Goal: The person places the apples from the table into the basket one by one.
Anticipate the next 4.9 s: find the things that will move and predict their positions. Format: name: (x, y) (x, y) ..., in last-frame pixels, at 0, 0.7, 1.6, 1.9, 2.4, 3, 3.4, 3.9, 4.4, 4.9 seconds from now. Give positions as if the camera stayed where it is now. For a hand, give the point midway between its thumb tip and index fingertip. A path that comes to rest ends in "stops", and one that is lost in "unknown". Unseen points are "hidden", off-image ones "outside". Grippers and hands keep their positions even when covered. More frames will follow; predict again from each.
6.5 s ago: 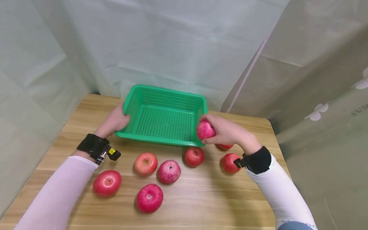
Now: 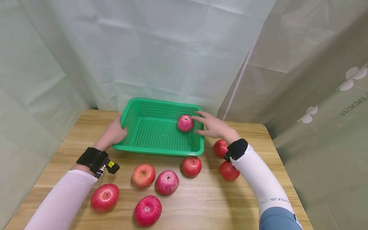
right hand: (186, 125) (212, 132) (229, 156) (229, 161) (225, 168) (222, 169) (222, 170) stops

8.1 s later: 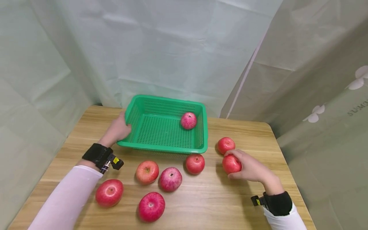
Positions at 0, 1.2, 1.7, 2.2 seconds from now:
small red apple: (232, 164) (223, 145) (209, 134) (196, 134)
right hand: (220, 166) (211, 145) (197, 134) (184, 136)

